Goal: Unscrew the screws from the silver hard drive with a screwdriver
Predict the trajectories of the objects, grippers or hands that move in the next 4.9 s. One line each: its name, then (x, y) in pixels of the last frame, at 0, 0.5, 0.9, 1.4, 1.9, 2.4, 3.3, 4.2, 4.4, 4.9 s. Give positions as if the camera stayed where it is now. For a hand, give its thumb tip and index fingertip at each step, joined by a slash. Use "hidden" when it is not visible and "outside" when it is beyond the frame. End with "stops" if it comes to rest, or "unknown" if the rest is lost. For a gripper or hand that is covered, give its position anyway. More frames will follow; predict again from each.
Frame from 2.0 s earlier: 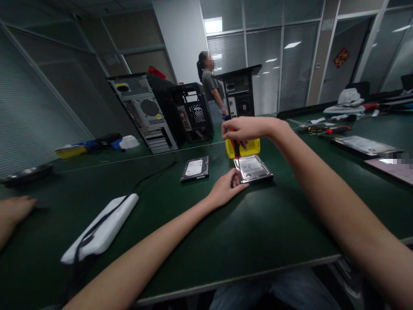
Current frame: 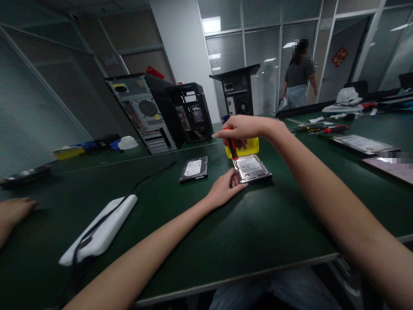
right hand: (215, 139)/(228, 146) (217, 138)/(227, 147) (219, 139)/(225, 146) (221, 134)/(222, 145) (216, 140)/(219, 144) (219, 134)/(222, 145) (217, 139)/(220, 147) (220, 139)/(221, 145) (218, 142)/(221, 143) (226, 136)/(217, 137)

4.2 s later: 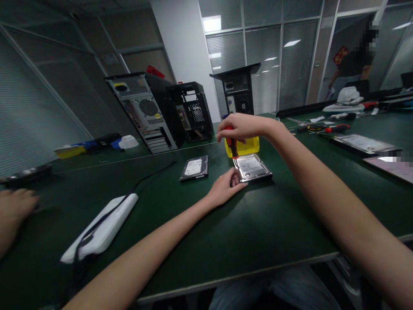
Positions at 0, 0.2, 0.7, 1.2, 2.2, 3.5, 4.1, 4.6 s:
right hand: (220, 138)/(221, 144) (218, 141)/(221, 142) (226, 136)/(217, 136) (220, 139)/(228, 142) (219, 136)/(228, 144) (220, 134)/(227, 146) (214, 138)/(221, 149) (215, 140)/(219, 146)

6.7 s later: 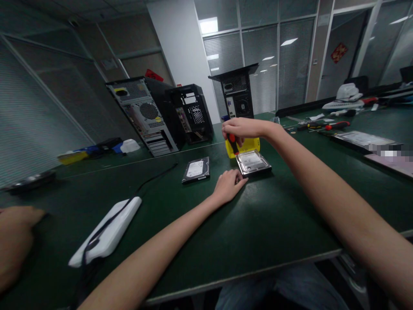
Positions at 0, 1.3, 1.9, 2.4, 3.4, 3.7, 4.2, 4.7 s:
right hand: (223, 132)/(227, 140) (221, 137)/(222, 141) (220, 141)/(222, 142) (221, 141)/(224, 141) (218, 136)/(229, 139) (223, 133)/(228, 141) (218, 136)/(227, 144) (220, 138)/(230, 141)

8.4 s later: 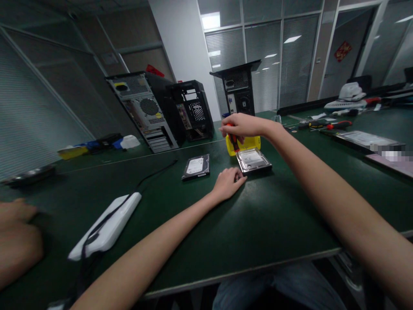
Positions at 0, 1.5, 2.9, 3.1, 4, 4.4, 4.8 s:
left hand: (246, 178)/(242, 180) (246, 178)/(242, 180) (246, 178)/(242, 180) (246, 178)/(241, 180) (246, 178)/(242, 180) (246, 178)/(241, 179) (246, 177)/(241, 167)

